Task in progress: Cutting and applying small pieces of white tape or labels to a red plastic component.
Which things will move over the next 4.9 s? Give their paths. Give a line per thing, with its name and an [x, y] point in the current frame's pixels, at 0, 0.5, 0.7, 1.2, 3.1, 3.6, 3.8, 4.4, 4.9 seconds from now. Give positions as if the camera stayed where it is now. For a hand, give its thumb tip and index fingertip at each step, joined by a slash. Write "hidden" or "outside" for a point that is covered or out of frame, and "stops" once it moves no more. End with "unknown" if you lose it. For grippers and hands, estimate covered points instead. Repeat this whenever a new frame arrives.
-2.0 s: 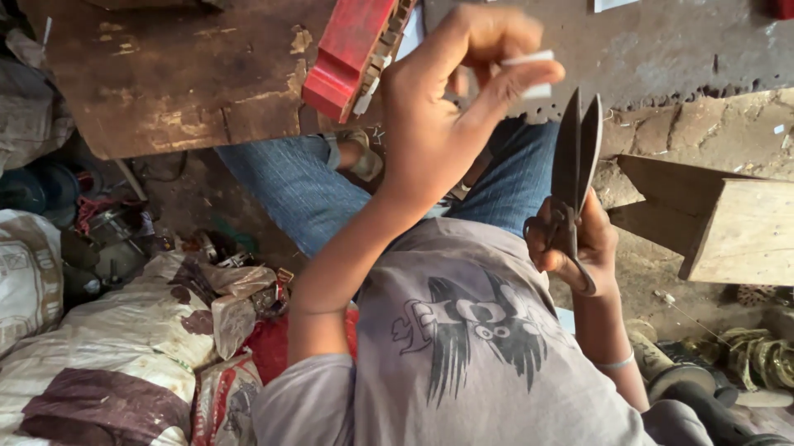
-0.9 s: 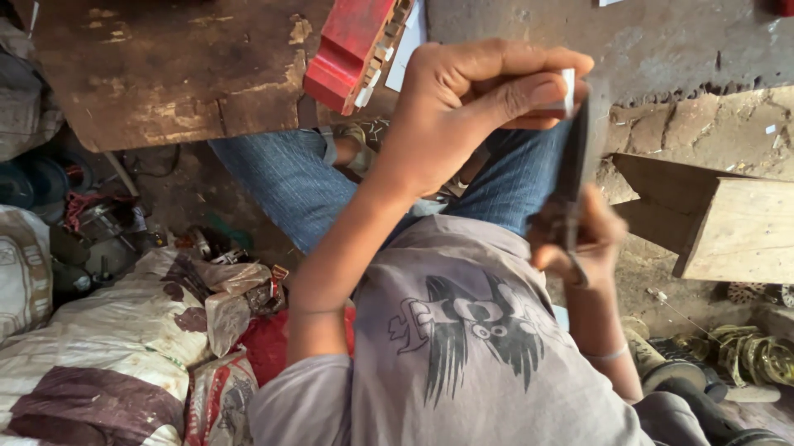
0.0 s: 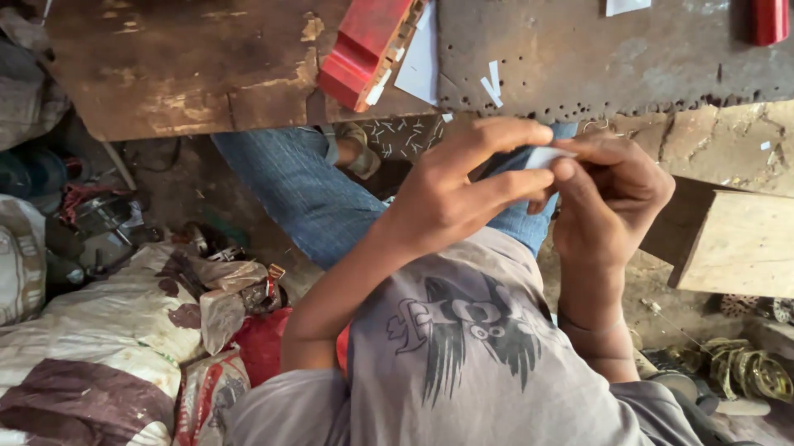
large dark metal scissors: hidden hidden hidden hidden [765, 146] [567, 197] [564, 191] [564, 192] [560, 199]
small folded white paper piece: [546, 159] [481, 111] [449, 87] [431, 13] hidden hidden hidden hidden hidden
small folded white paper piece: hidden hidden hidden hidden [564, 40] [573, 45] [574, 69] [545, 52] [582, 81]
left hand: [536, 194]/[546, 181] [500, 178]/[486, 154] [408, 202]/[357, 131] [368, 131]/outside [575, 47]/[595, 10] [556, 34]/[574, 22] [561, 62]/[581, 38] [549, 60]/[564, 38] [561, 74]/[580, 52]
right hand: [565, 161]/[566, 161] [492, 176]/[506, 146] [460, 101]/[473, 69] [443, 41]/[439, 40] [758, 182]/[767, 182] [575, 272]/[603, 171] [562, 266]/[594, 170] [535, 261]/[590, 180] [555, 273]/[587, 185]

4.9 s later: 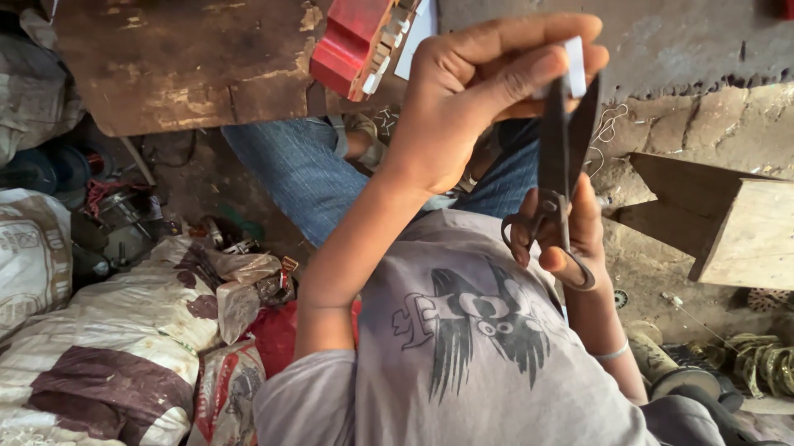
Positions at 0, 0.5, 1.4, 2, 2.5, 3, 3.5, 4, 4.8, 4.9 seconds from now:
large dark metal scissors: [557, 192] [554, 194] hidden hidden hidden [705, 171] [559, 188] [554, 186] [557, 194] [557, 195]
small folded white paper piece: [569, 68] [585, 88] [568, 130] hidden hidden hidden hidden hidden hidden hidden
left hand: [548, 61]/[567, 37] [567, 81]/[582, 58] [550, 152]/[551, 153] [513, 85]/[536, 66] unknown
right hand: [553, 268]/[585, 177] [531, 262]/[559, 156] [647, 128]/[644, 106] [654, 81]/[647, 79] unknown

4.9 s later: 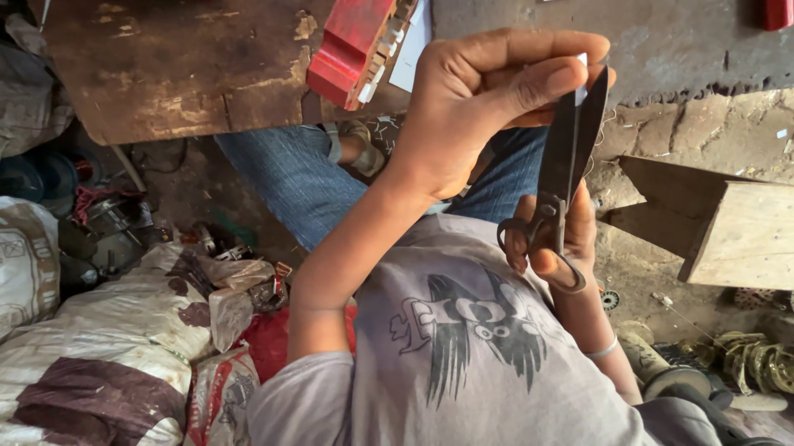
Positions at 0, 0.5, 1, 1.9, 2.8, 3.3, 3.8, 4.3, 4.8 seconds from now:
large dark metal scissors: [553, 201] [632, 180] hidden hidden hidden hidden hidden [649, 177] [546, 197]
small folded white paper piece: [581, 77] [549, 63] [554, 109] [501, 142] [428, 19] hidden hidden hidden hidden
small folded white paper piece: outside outside outside outside outside outside [553, 14] [549, 29] [565, 82]
left hand: [563, 77]/[580, 55] [545, 67]/[569, 42] [546, 134]/[544, 131] [523, 171]/[499, 157] outside/[329, 31] [273, 77]/[298, 79] outside [532, 25]/[544, 16] [552, 79]/[571, 56]
right hand: [544, 265]/[571, 158] [586, 227]/[634, 167] unknown

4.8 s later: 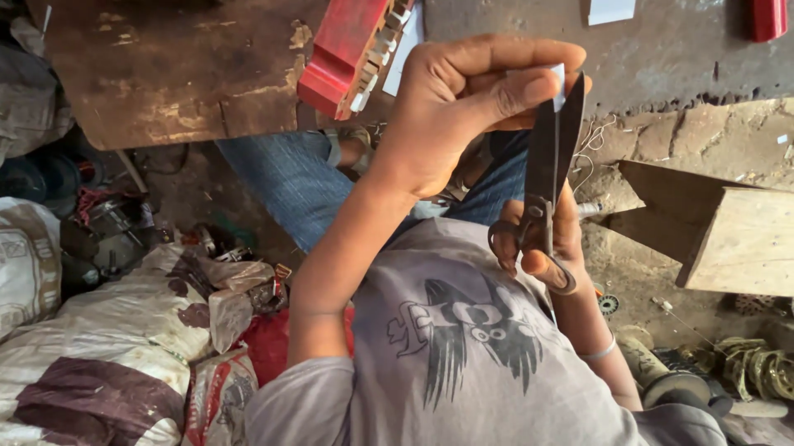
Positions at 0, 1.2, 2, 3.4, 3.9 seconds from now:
large dark metal scissors: [541, 201] [542, 206] [605, 192] hidden hidden
small folded white paper piece: [556, 87] [557, 96] [541, 76] hidden hidden
left hand: [543, 84]/[562, 61] [536, 93]/[555, 75] [530, 78]/[550, 58] [519, 191]/[495, 178] outside/[280, 4]
right hand: [534, 266]/[551, 162] [535, 268]/[538, 183] [566, 238]/[589, 199] [508, 190]/[518, 179] [466, 28]/[444, 15]

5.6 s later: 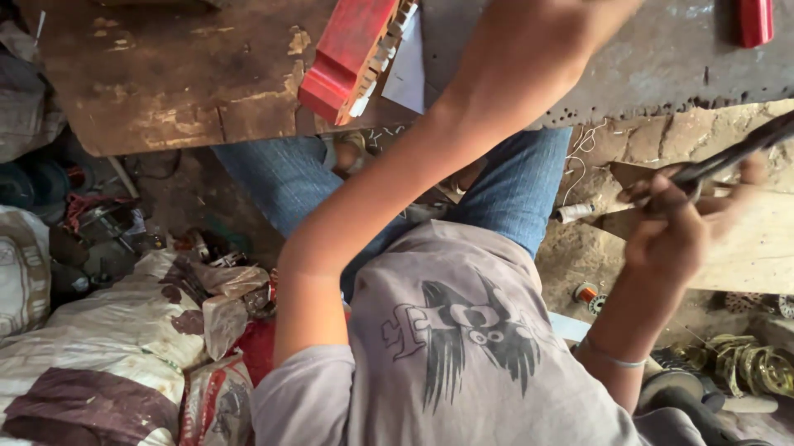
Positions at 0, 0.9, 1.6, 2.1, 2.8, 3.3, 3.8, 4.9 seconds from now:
large dark metal scissors: [701, 171] [538, 200] [530, 200] [536, 200] [615, 154] [534, 164] [529, 162] hidden
small folded white paper piece: hidden [545, 91] [514, 59] [545, 85] [531, 50] [528, 62] [530, 63] hidden
left hand: [613, 17]/[607, 28] [536, 85]/[554, 66] [521, 58]/[527, 53] [532, 84]/[555, 66] [522, 65]/[520, 55] [515, 77]/[513, 77] [515, 78]/[512, 83] [507, 136]/[515, 122]
right hand: [663, 180]/[721, 145] [530, 266]/[559, 165] [521, 268]/[539, 171] [525, 266]/[554, 166] [567, 219]/[631, 150] [509, 244]/[557, 141] [498, 236]/[555, 144] [745, 137]/[724, 151]

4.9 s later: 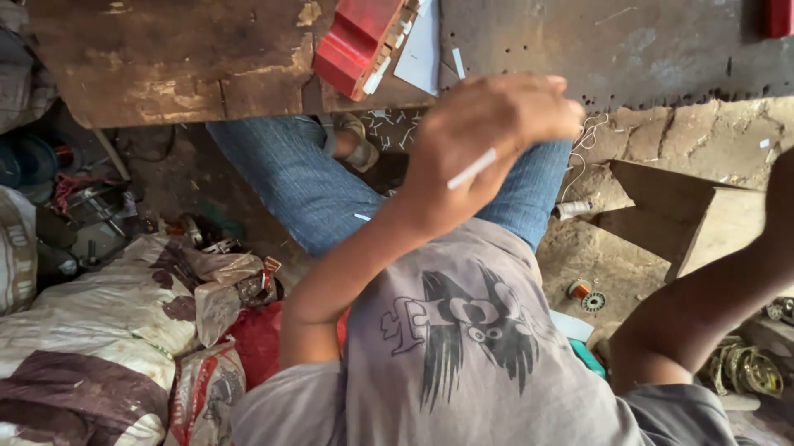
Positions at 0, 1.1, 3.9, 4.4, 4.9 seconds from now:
large dark metal scissors: hidden hidden hidden [712, 169] [561, 164]
small folded white paper piece: hidden hidden [586, 14] [600, 28] [562, 41]
left hand: [547, 122]/[560, 107] [405, 83]/[385, 39] [596, 68]/[616, 0] [589, 26]/[587, 15] [557, 53]/[564, 39]
right hand: [772, 143]/[748, 157] [519, 92]/[535, 80] unknown

